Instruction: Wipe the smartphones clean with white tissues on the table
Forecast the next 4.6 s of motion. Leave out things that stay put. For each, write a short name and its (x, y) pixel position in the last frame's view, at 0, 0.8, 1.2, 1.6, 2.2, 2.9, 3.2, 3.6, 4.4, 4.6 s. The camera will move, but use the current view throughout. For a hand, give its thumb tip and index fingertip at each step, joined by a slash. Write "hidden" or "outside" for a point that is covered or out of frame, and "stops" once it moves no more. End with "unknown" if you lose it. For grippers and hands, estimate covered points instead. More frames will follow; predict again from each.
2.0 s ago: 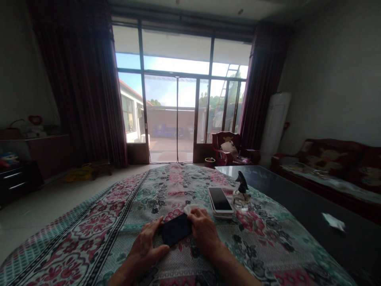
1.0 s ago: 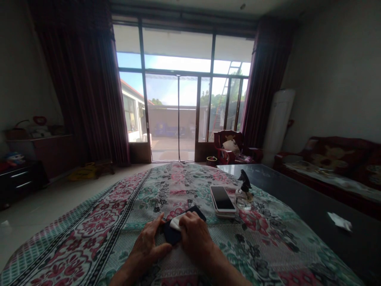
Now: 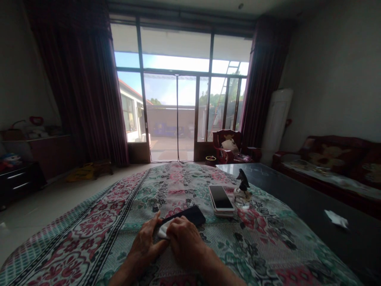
white tissue: (164, 230) (166, 231) (178, 215) (173, 228) (167, 233) (189, 213) (167, 227) (187, 210) (180, 214) (187, 209)
right hand: (171, 234)/(169, 240) (176, 235)/(171, 238) (186, 224)/(180, 225) (183, 234)/(178, 234) (176, 243)/(172, 240) (194, 221)/(189, 220) (174, 236)/(167, 235) (193, 216)/(187, 219) (186, 221)/(181, 222) (192, 216)/(186, 216)

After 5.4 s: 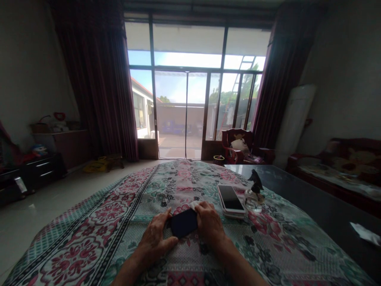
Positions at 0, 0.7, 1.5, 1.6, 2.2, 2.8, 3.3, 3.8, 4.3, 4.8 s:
white tissue: (194, 206) (180, 215) (194, 205) (194, 205) (195, 206) (178, 221) (202, 207) (187, 215) (192, 211) (186, 213)
right hand: (199, 213)/(192, 211) (188, 225)/(180, 221) (200, 213)/(193, 211) (201, 213)/(193, 210) (202, 214)/(195, 211) (184, 231)/(179, 229) (203, 213)/(200, 214) (193, 220)/(189, 221) (197, 218)/(193, 219) (191, 220)/(187, 222)

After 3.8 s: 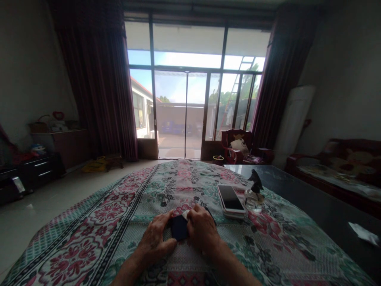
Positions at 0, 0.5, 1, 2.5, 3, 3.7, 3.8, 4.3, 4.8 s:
white tissue: (186, 214) (192, 210) (186, 213) (204, 206) (178, 221) (172, 228) (175, 225) (198, 207) (182, 218)
right hand: (193, 220)/(189, 221) (197, 217)/(193, 219) (191, 219)/(187, 222) (206, 210)/(201, 213) (187, 228)/(181, 230) (181, 235)/(176, 238) (183, 232)/(177, 234) (202, 215)/(197, 216) (190, 225)/(184, 226)

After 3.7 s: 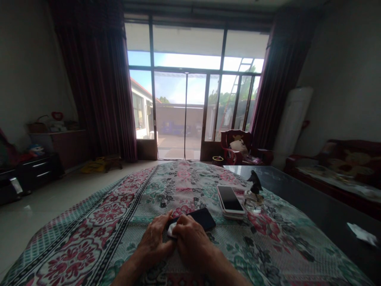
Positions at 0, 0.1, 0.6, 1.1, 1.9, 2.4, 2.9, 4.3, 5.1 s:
white tissue: (172, 229) (174, 227) (197, 208) (181, 219) (180, 220) (189, 213) (180, 219) (183, 215) (182, 215)
left hand: (170, 240)/(174, 212) (170, 240)/(174, 212) (170, 241)/(174, 212) (170, 241)/(174, 212) (169, 241)/(173, 213) (170, 241)/(174, 213) (170, 241)/(175, 214) (173, 242)/(178, 220) (171, 242)/(174, 212)
right hand: (181, 236)/(175, 239) (183, 233)/(177, 236) (202, 216)/(196, 217) (190, 226)/(184, 228) (187, 228)/(181, 228) (196, 221)/(190, 221) (188, 227)/(182, 229) (191, 224)/(186, 222) (188, 223)/(181, 220)

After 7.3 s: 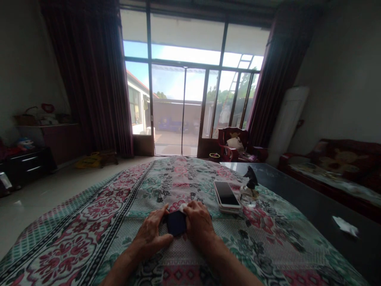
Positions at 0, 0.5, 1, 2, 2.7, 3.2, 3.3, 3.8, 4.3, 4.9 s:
dark blue smartphone: (186, 219) (185, 219) (177, 214) (177, 229) (170, 219) (166, 216) (167, 218) (167, 217) (161, 214) (163, 214)
white tissue: (183, 207) (197, 200) (195, 202) (194, 202) (188, 198) (183, 194) (185, 194) (184, 194) (179, 194) (180, 194)
left hand: (166, 234)/(169, 205) (166, 236)/(171, 205) (155, 225)/(160, 200) (171, 241)/(176, 207) (165, 228)/(167, 201) (163, 224)/(163, 200) (165, 227)/(165, 200) (164, 224)/(162, 199) (162, 218)/(157, 197) (163, 219)/(156, 197)
right hand: (188, 216)/(182, 214) (201, 207)/(195, 204) (200, 208)/(194, 205) (199, 204)/(193, 201) (194, 202)/(186, 199) (188, 201)/(182, 198) (189, 200)/(183, 198) (188, 201)/(182, 198) stops

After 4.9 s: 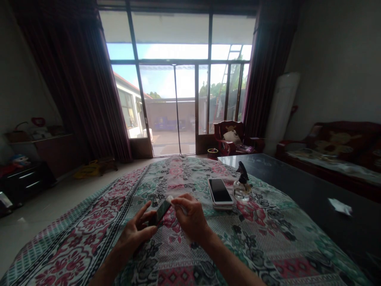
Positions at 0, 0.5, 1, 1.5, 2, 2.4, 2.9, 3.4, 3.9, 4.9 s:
white tissue: (170, 199) (176, 199) (174, 198) (170, 199) (174, 198) (180, 200) (175, 201) (176, 201) (174, 201) (180, 209)
left hand: (155, 225)/(150, 203) (159, 232)/(157, 204) (158, 230)/(155, 204) (156, 224)/(149, 203) (157, 229)/(155, 203) (153, 226)/(154, 202) stops
right hand: (177, 206)/(170, 203) (181, 205)/(175, 202) (180, 205)/(174, 202) (177, 207)/(170, 204) (181, 206)/(174, 203) (185, 201)/(179, 198) (183, 206)/(173, 202) (182, 207)/(173, 202) (182, 208)/(172, 204) (186, 214)/(177, 211)

